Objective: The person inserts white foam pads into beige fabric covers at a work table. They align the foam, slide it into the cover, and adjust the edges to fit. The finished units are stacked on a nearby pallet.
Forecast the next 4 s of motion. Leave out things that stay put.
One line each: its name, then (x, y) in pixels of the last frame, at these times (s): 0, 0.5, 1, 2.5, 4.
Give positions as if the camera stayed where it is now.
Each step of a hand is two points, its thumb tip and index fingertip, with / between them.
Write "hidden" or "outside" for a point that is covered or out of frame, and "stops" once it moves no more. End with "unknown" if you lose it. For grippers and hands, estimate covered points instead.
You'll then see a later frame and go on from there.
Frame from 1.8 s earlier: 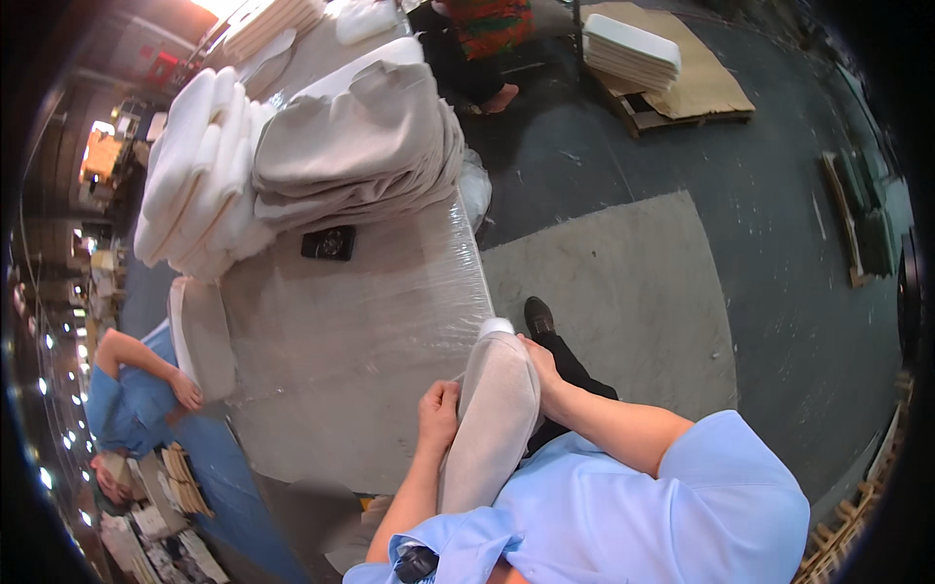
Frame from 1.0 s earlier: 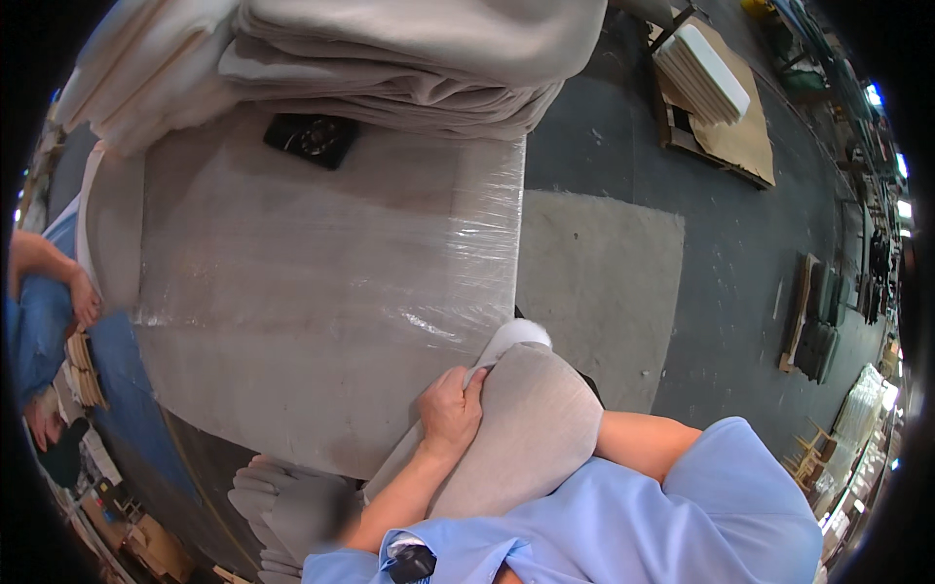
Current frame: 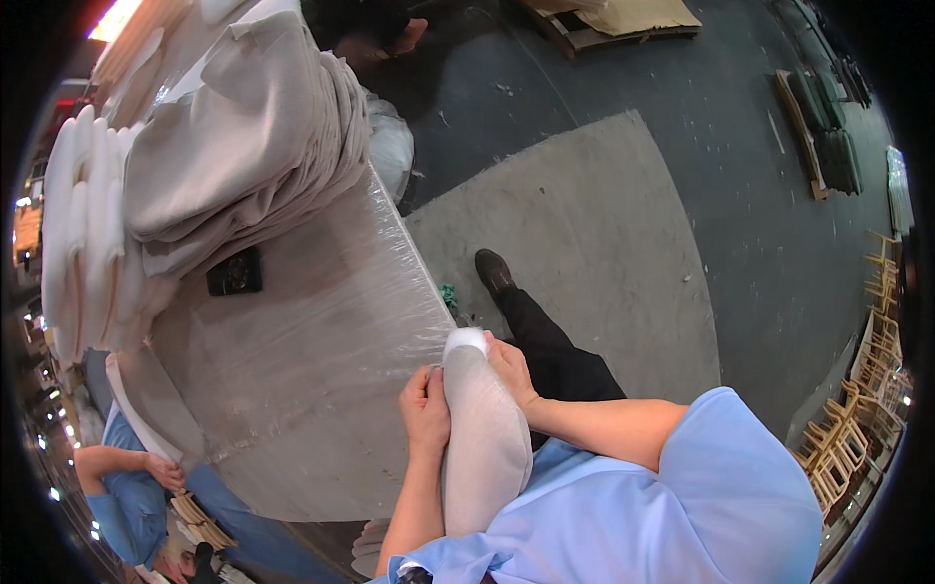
foam pad in beige fabric cover: (484, 435) (500, 436) (498, 443) (526, 440) (504, 444)
left hand: (439, 369)/(449, 376) (456, 353)/(457, 365) (458, 369)/(453, 377) (508, 342)/(498, 349) (524, 385)/(528, 354)
right hand: (485, 334)/(473, 357) (487, 355)/(479, 354) (474, 330)/(463, 329) (512, 330)/(524, 335) (544, 302)/(508, 308)

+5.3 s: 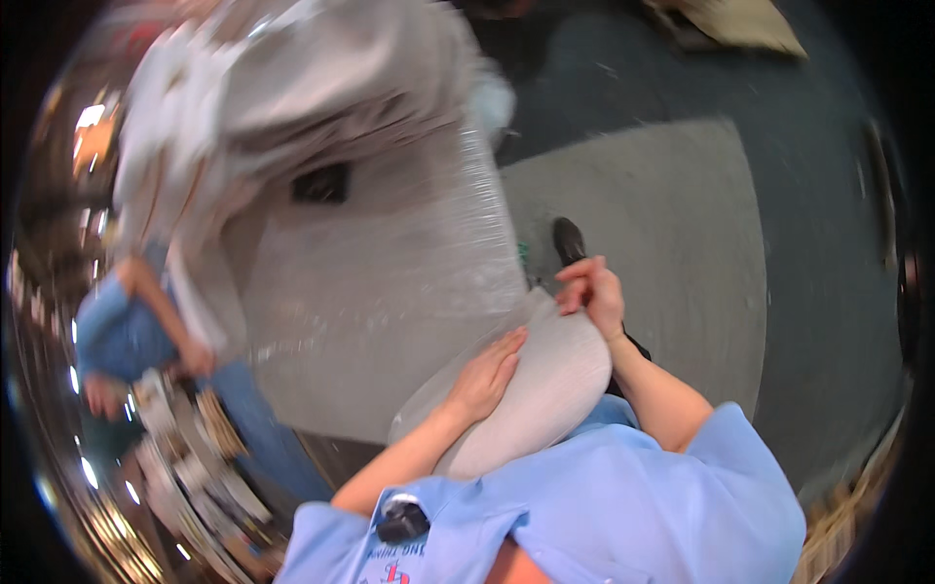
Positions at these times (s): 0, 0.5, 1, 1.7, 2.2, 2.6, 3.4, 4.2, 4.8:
foam pad in beige fabric cover: (519, 391) (479, 421) (473, 403) (322, 428) (422, 409) (442, 407) (478, 397) (487, 405) (522, 401)
left hand: (515, 359)/(522, 335) (415, 442)/(417, 434) (481, 422)/(482, 403) (298, 423)/(297, 375) (438, 391)/(443, 379) (449, 395)/(448, 386) (578, 295)/(551, 310) (550, 341)/(533, 324) (585, 340)/(578, 342)
right hand: (597, 255)/(560, 276) (540, 344)/(521, 322) (506, 462)/(435, 453) (350, 501)/(298, 433) (437, 374)/(448, 336) (488, 353)/(481, 351) (537, 336)/(521, 343) (544, 325)/(532, 340) (577, 340)/(563, 348)

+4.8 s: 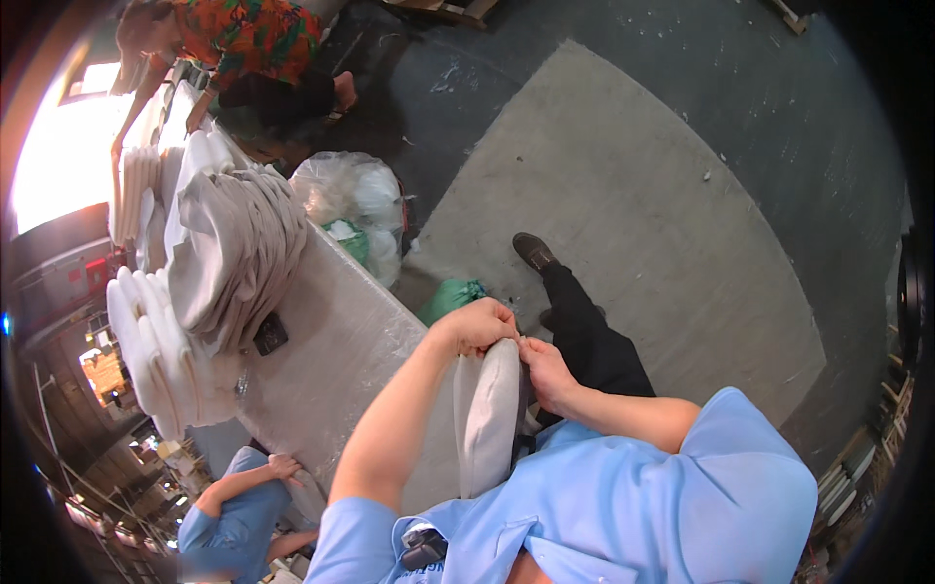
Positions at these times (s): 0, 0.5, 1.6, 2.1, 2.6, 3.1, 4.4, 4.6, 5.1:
foam pad in beige fabric cover: (489, 419) (497, 407) (522, 402) (508, 407) (517, 413) (499, 420) (470, 412) stops
left hand: (513, 337)/(508, 342) (501, 328)/(499, 334) (497, 326)/(498, 327) (489, 330)/(517, 325) (468, 352)/(462, 334) (468, 431)/(459, 425) (455, 448)/(469, 444) stops
right hand: (515, 339)/(505, 354) (509, 328)/(502, 338) (505, 334)/(507, 341) (505, 335)/(495, 341) (538, 275)/(528, 300) (448, 299)/(465, 336) (416, 404)/(421, 381) (411, 399)/(415, 377) (409, 398)/(412, 378)

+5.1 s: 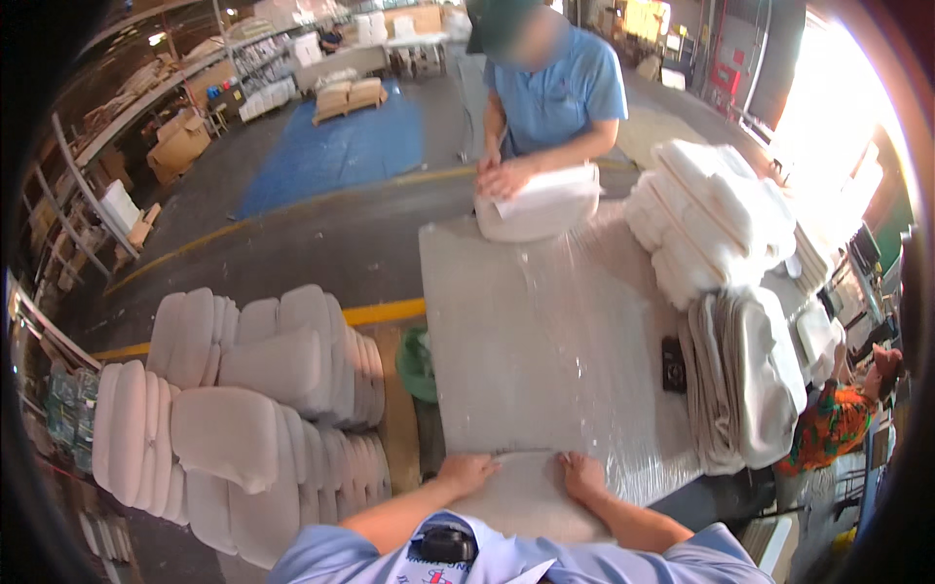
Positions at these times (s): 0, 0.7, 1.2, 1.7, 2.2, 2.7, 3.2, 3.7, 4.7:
foam pad in beige fabric cover: (523, 499) (509, 515) (500, 511) (496, 511) (535, 453) (567, 461) (536, 511) (538, 514) (537, 526)
left hand: (500, 466)/(484, 468) (466, 469)/(452, 475) (438, 495)/(447, 507) (405, 474)/(435, 478) (421, 380)/(439, 374) (548, 413)/(530, 427) (522, 480)/(512, 480) (526, 470)/(516, 470) (490, 477)/(477, 479)
right hand: (560, 458)/(566, 462) (563, 465)/(570, 471) (546, 525)/(537, 508) (532, 497)/(533, 484) (566, 463)/(578, 427) (600, 492)/(611, 465) (601, 526)/(593, 524) (572, 465)/(572, 462) (575, 466)/(577, 465)

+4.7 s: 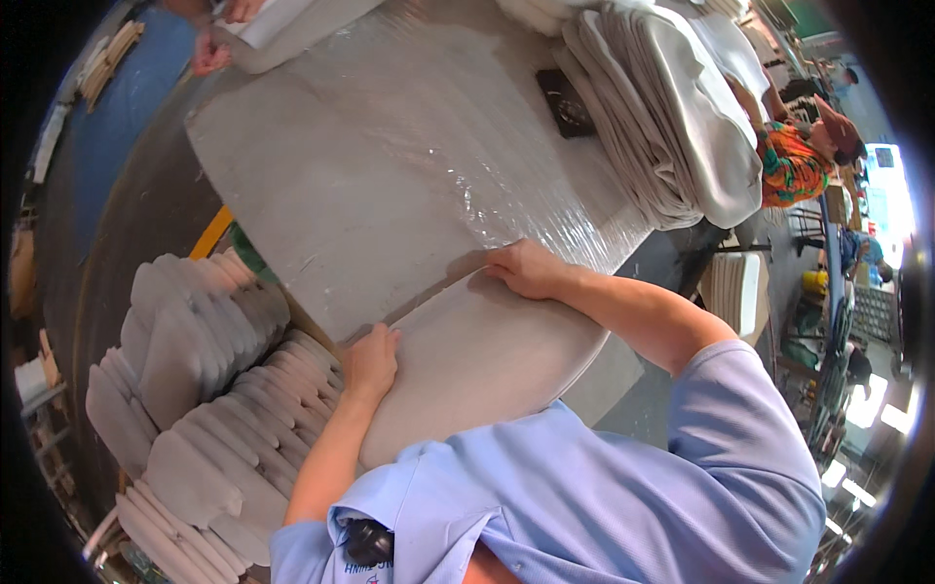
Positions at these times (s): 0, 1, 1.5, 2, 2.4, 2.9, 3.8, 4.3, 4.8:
foam pad in beige fabric cover: (479, 365) (477, 366) (479, 370) (491, 370) (463, 351) (459, 346) (457, 355) (467, 352) (475, 347)
left hand: (396, 333)/(385, 341) (366, 413)/(368, 415) (362, 390)/(363, 403) (356, 385)/(366, 397) (345, 354)/(347, 361) (345, 380)/(360, 375) (369, 377)/(346, 345) (449, 314)/(428, 297) (439, 297)/(426, 302)
right hand: (486, 273)/(490, 269) (538, 295)/(566, 299) (536, 283)/(557, 295) (539, 274)/(551, 286) (524, 246)/(526, 258) (600, 243)/(546, 260) (503, 282)/(493, 251) (493, 264)/(485, 266) (486, 259)/(493, 255)

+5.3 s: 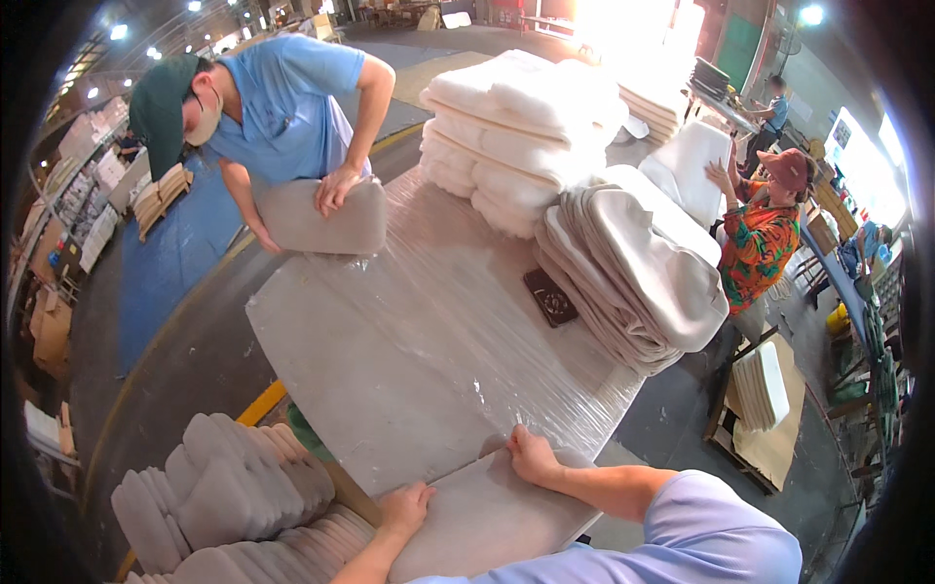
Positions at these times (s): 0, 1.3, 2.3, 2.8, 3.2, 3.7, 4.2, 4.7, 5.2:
foam pad in beige fabric cover: (486, 518) (494, 504) (469, 509) (484, 497) (491, 509) (480, 512) (491, 516) (484, 511) (491, 519)
left hand: (435, 487)/(426, 492) (382, 513)/(379, 507) (337, 473)/(379, 470) (427, 483)/(427, 494) (442, 499)/(433, 492) (442, 487)/(439, 483) (448, 478)/(440, 487) (439, 494)/(423, 493) (429, 492)/(421, 503)
right hand: (509, 441)/(512, 438) (572, 450)/(587, 432) (541, 528)/(516, 494) (512, 539)/(475, 531) (515, 554)/(479, 539) (494, 469)/(494, 462) (487, 455)/(494, 455) (497, 467)/(500, 459) (498, 453)/(504, 453)

